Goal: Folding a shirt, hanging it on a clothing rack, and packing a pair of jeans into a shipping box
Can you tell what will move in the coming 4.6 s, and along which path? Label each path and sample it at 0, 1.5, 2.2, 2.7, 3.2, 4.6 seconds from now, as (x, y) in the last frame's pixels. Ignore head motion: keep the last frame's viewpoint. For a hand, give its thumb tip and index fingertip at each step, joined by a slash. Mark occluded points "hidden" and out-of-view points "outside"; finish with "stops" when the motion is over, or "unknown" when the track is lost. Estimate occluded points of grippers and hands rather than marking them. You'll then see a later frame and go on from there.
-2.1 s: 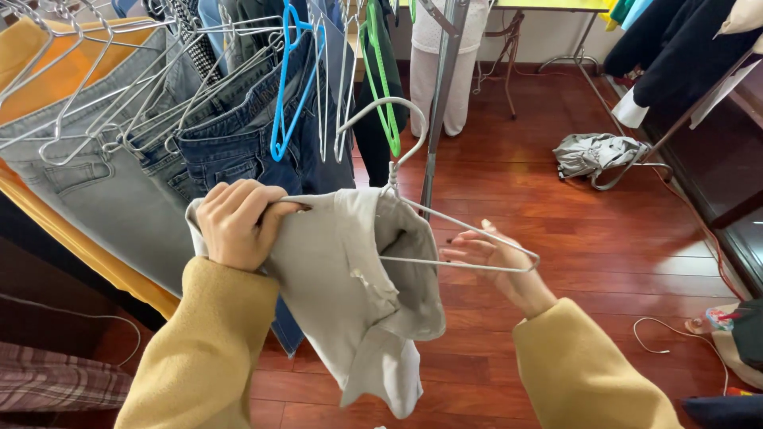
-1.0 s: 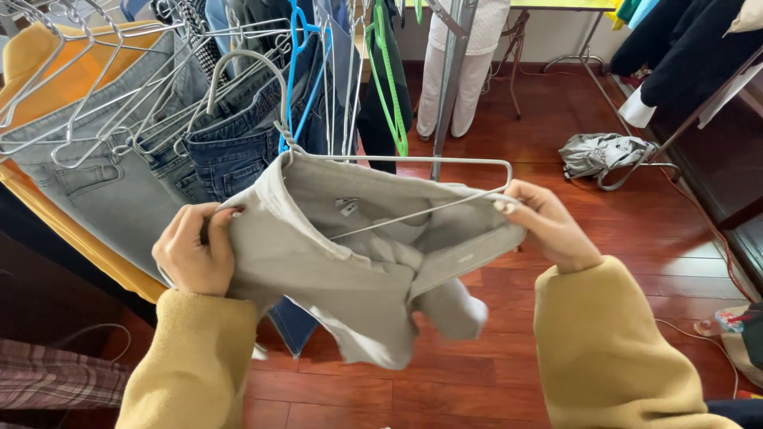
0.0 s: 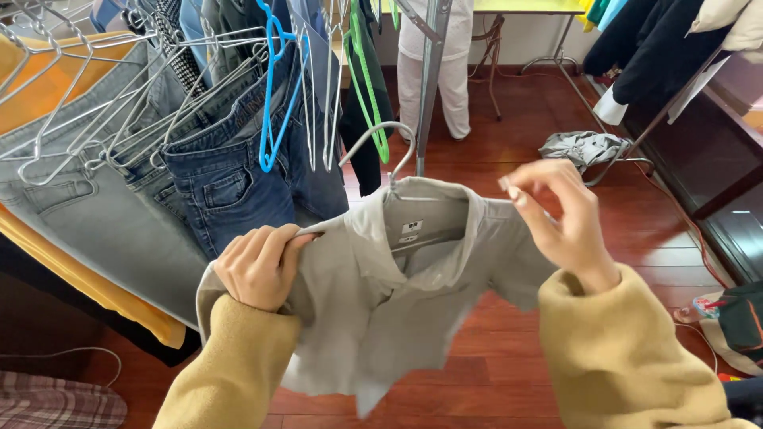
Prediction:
light grey collared shirt: (381, 292) (444, 338) (482, 254) (420, 173) (376, 172) (365, 158)
white wire hanger: (393, 197) (472, 239) (477, 126) (417, 19) (360, 10) (320, 28)
green plastic hanger: (366, 83) (366, 83) (366, 83) (348, 66) (307, 65) (316, 85)
left hand: (306, 232)/(296, 234) (385, 221)/(373, 217) (409, 136)/(360, 120) (366, 138)/(357, 117) (330, 138)/(320, 119) (184, 226)/(205, 225)
right hand: (512, 192)/(509, 185) (532, 313)/(517, 280) (501, 241)/(492, 178) (436, 140)/(428, 77) (394, 119)/(384, 65) (361, 199)/(350, 207)

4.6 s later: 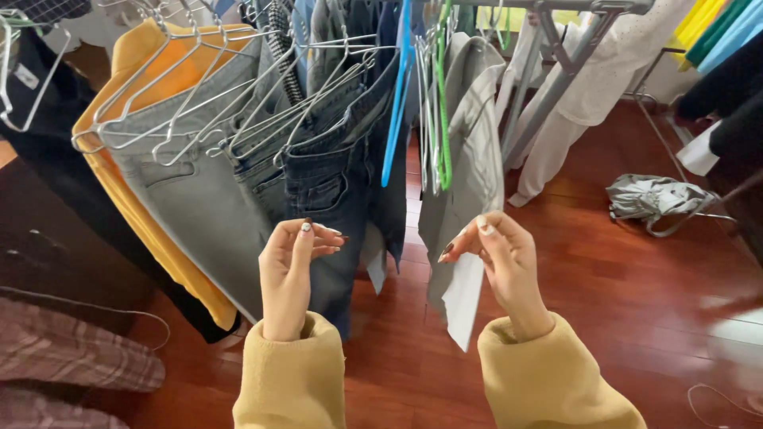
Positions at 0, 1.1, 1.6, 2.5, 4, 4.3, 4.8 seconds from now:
left hand: (305, 227)/(321, 227) outside/(303, 419) outside unknown
right hand: (484, 227)/(467, 232) (443, 269)/(432, 278) (408, 347)/(407, 358) outside outside outside outside

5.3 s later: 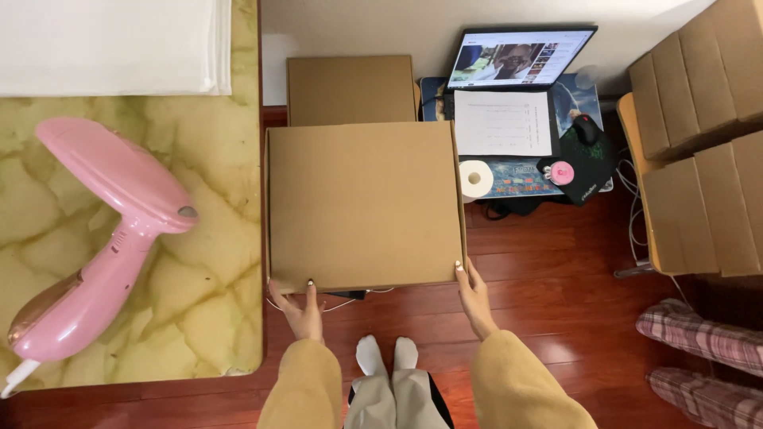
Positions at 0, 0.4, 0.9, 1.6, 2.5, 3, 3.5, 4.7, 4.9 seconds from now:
flat cardboard shipping box: (364, 205) (367, 205) (373, 203) (391, 208) (465, 194) (373, 268) (221, 329) (2, 338) outside
left hand: (317, 284)/(271, 282) (299, 277)/(268, 292) (305, 281)/(276, 287) (314, 284)/(285, 293) (325, 318)/(273, 307) outside outside outside outside
right hand: (457, 264)/(465, 254) (464, 258)/(466, 257) (473, 256)/(473, 253) (494, 262)/(494, 260) (615, 314)/(603, 299) (641, 390)/(613, 338) (539, 390)/(526, 353) outside/(335, 383) (277, 379)/(301, 330)

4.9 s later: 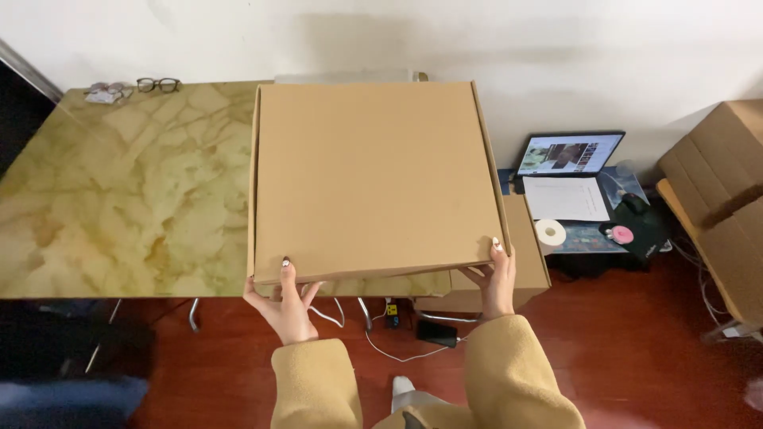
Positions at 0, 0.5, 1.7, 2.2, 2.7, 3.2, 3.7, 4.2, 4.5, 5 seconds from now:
flat cardboard shipping box: (376, 179) (372, 145) (239, 166) (211, 131) (162, 121) (108, 144) (106, 156) (120, 171) (123, 178) (116, 164)
left hand: (287, 262)/(251, 276) (283, 209)/(251, 223) (135, 212)/(117, 217) (113, 175)/(94, 183) (57, 161)/(44, 174) (11, 175)/(11, 184) (16, 182)/(18, 191) (35, 195)/(35, 208) (46, 199)/(43, 213) (43, 186)/(48, 197)
right hand: (496, 247)/(498, 235) (486, 215)/(488, 208) (334, 255)/(348, 247) (306, 211)/(323, 206) (264, 187)/(280, 185) (180, 207)/(198, 209) (179, 211)/(200, 214) (184, 217)/(200, 224) (184, 217)/(206, 224) (168, 184)/(192, 204)

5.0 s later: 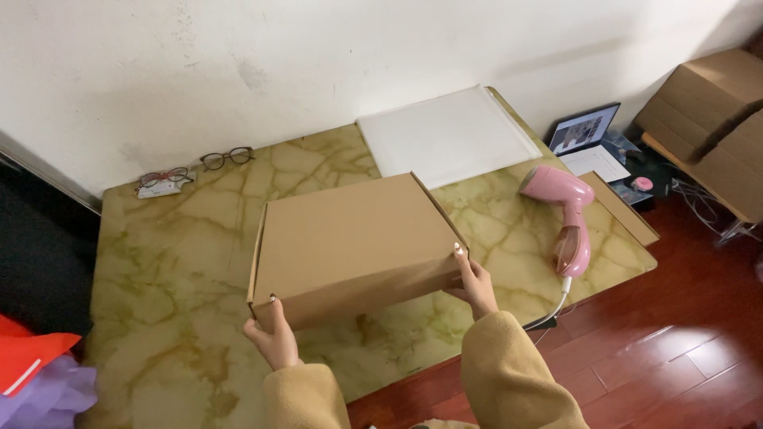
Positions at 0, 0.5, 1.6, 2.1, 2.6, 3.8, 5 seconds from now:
flat cardboard shipping box: (354, 248) (350, 234) (348, 227) (352, 246) (352, 264) (325, 274) (326, 302)
left hand: (275, 302)/(258, 316) (256, 286)/(233, 281) (244, 280)/(233, 284) (238, 292)/(207, 271) (233, 332)/(226, 295) (225, 349)/(226, 348) (139, 364)/(112, 330)
right hand: (456, 247)/(450, 262) (465, 229)/(467, 213) (473, 213)/(472, 204) (489, 227)/(481, 205) (491, 256)/(469, 238) (436, 271)/(434, 274) (507, 238)/(465, 205)

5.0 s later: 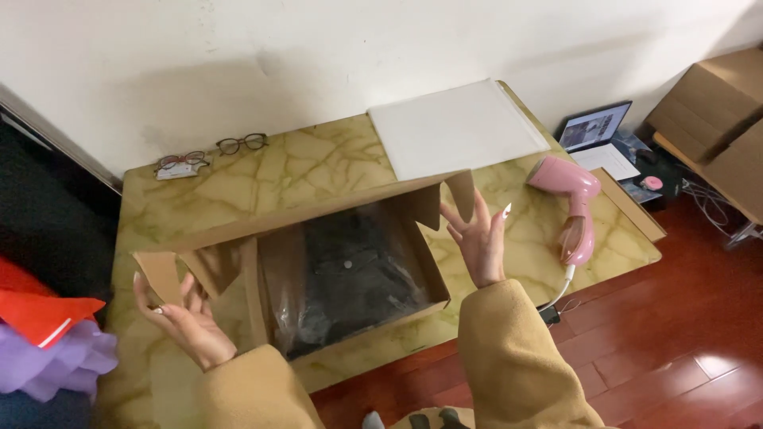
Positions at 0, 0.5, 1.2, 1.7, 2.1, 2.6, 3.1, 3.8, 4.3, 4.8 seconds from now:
flat cardboard shipping box: (334, 268) (323, 247) (311, 239) (299, 231) (302, 227) (304, 227) (301, 246) stops
grey jeans in clear plastic bag: (346, 280) (346, 280) (346, 280) (346, 280) (346, 280) (346, 280) (346, 280) (346, 280) (346, 280) (310, 308)
left hand: (164, 308)/(138, 282) (160, 258)/(123, 225) (251, 248)/(212, 246) (210, 233)/(178, 224) (209, 217)/(177, 211) (212, 218)/(179, 212) (222, 267)/(192, 269) (207, 294)/(184, 284) (256, 315)/(243, 312) (270, 315)/(253, 316)
right hand: (508, 210)/(469, 182) (473, 176)/(459, 146) (409, 195)/(402, 185) (368, 192)/(373, 172) (364, 179)/(371, 166) (361, 179)/(373, 167) (372, 210)/(391, 196) (382, 230)/(382, 207) (376, 273)/(383, 258) (370, 275)/(382, 265)

